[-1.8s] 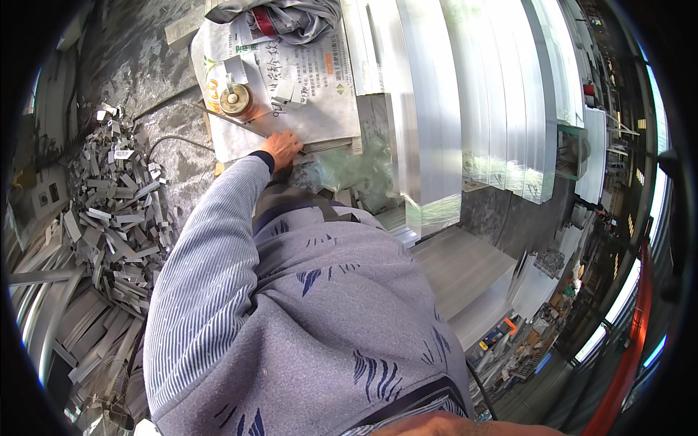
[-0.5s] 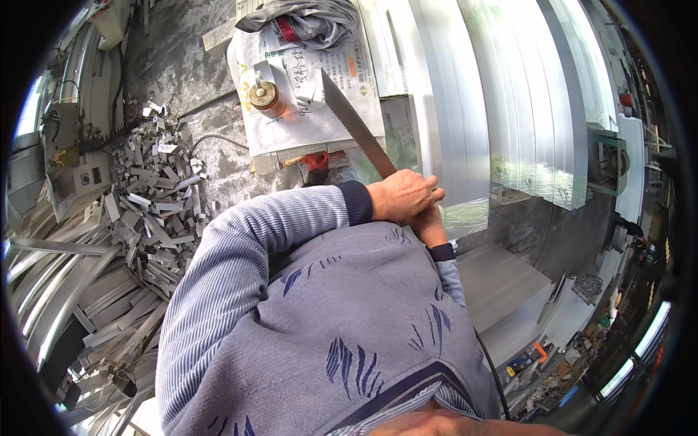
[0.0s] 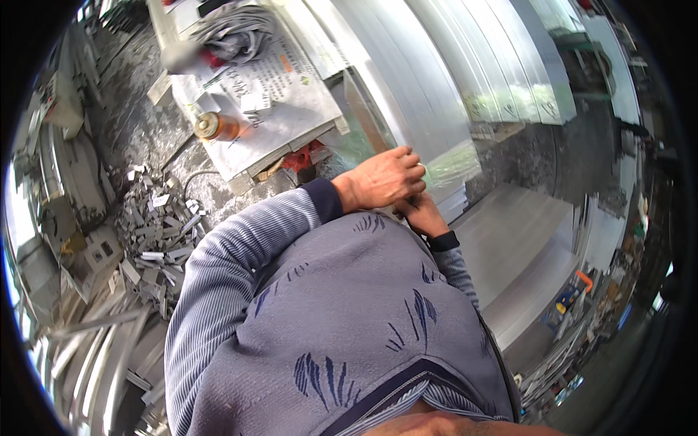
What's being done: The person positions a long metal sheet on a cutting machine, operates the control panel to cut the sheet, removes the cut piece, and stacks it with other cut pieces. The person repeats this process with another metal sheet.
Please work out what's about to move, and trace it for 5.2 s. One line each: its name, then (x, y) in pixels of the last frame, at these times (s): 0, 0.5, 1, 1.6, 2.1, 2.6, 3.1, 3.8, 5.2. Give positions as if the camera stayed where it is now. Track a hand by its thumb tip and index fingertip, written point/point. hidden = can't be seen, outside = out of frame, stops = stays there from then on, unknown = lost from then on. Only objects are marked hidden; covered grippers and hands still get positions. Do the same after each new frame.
long serrated knife: (373, 135) (428, 233) (446, 236) (449, 217) (448, 217) (440, 202) (433, 167) (466, 210) (475, 199)
left hand: (407, 190)/(410, 182) (304, 188)/(303, 181) (298, 181)/(295, 174) (286, 194)/(281, 189) (290, 206)/(286, 202) (287, 211)/(283, 207) (292, 206)/(287, 202) (286, 211)/(282, 209) (281, 195)/(279, 188)
right hand: (395, 204)/(397, 197) (439, 271)/(440, 272) (456, 273)/(457, 274) (463, 250)/(466, 250) (460, 252)/(463, 252) (452, 236)/(456, 236) (452, 205)/(455, 202) (458, 236)/(463, 226) (454, 224)/(466, 218)

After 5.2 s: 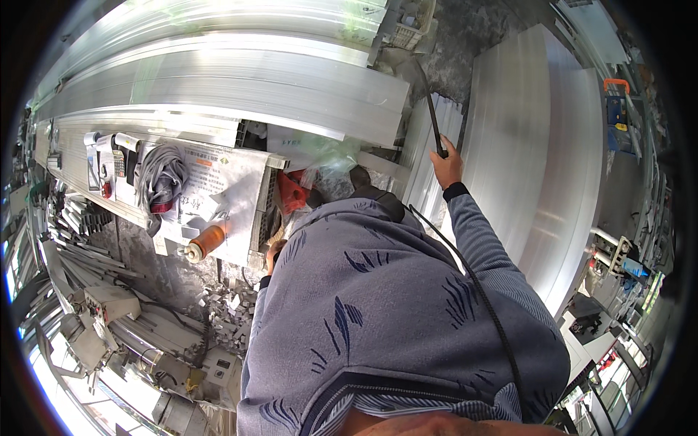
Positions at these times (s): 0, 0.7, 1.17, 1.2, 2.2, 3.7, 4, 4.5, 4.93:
long serrated knife: (431, 111) (361, 153) (266, 138) (259, 137) (164, 107) (145, 101) (137, 107) (100, 95) (187, 92)
left hand: (288, 245)/(285, 240) (300, 237)/(297, 235) (296, 249)/(295, 249) (294, 250)/(292, 249) (258, 239)/(241, 231) stops
right hand: (432, 151)/(441, 135) (392, 171)/(377, 155) (320, 161)/(305, 149) (312, 158)/(297, 146) (171, 105)/(171, 98) (149, 97)/(149, 90) (140, 100)/(142, 91) (111, 95)/(111, 92) (212, 91)/(203, 82)

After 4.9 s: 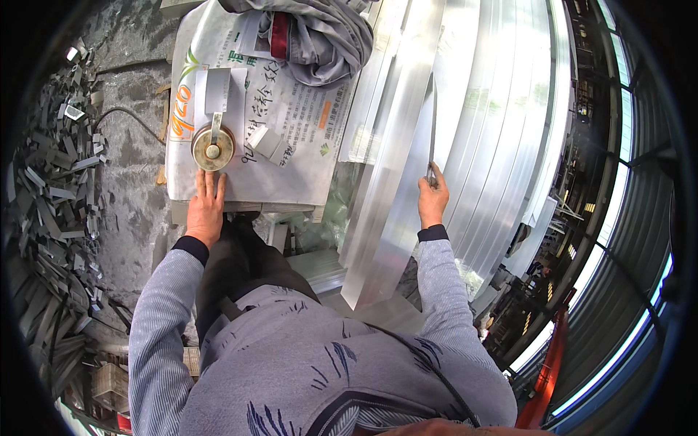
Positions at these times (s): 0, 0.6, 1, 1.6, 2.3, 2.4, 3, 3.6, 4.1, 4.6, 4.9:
long serrated knife: (433, 133) (463, 117) (438, 210) (410, 250) (400, 246) (401, 249) (331, 124) hidden hidden hidden hidden
left hand: (212, 203)/(221, 173) (209, 205)/(220, 172) (208, 202)/(219, 170) (218, 249)/(209, 227) (195, 264)/(186, 248) (184, 269)/(177, 251) (77, 296)/(76, 294) (54, 239)/(55, 238) (38, 117)/(41, 116) unknown
right hand: (427, 175)/(436, 159) (458, 138)/(456, 137) (421, 232)/(432, 224) (384, 278)/(399, 271) (370, 271)/(384, 264) (372, 267)/(384, 262) (236, 236)/(252, 212) (42, 112)/(54, 92) unknown

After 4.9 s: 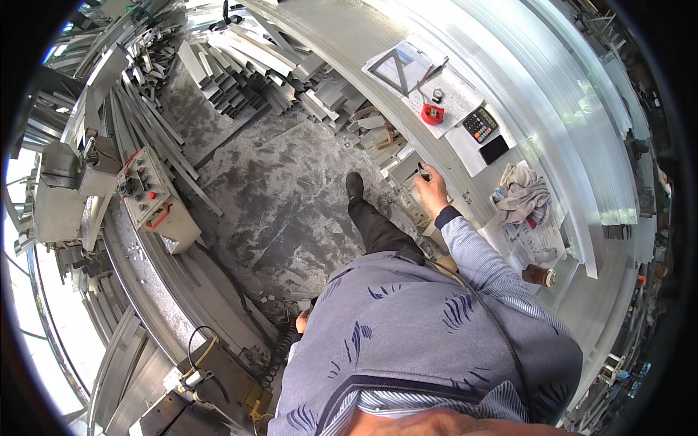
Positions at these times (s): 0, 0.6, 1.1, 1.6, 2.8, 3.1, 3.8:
long serrated knife: (411, 156) (385, 61) (388, 66) stops
left hand: (316, 308)/(309, 304) (285, 205)/(282, 206) (268, 231)/(266, 231) (258, 231)/(259, 229) (258, 196)/(263, 195) (259, 190)/(262, 191) (232, 174)/(238, 183)
right hand: (417, 179)/(420, 165) (395, 88)/(395, 75) (390, 113)/(393, 102) (380, 179)/(384, 178) (346, 156)/(359, 155) (340, 144)/(347, 144) (313, 115)/(317, 118)

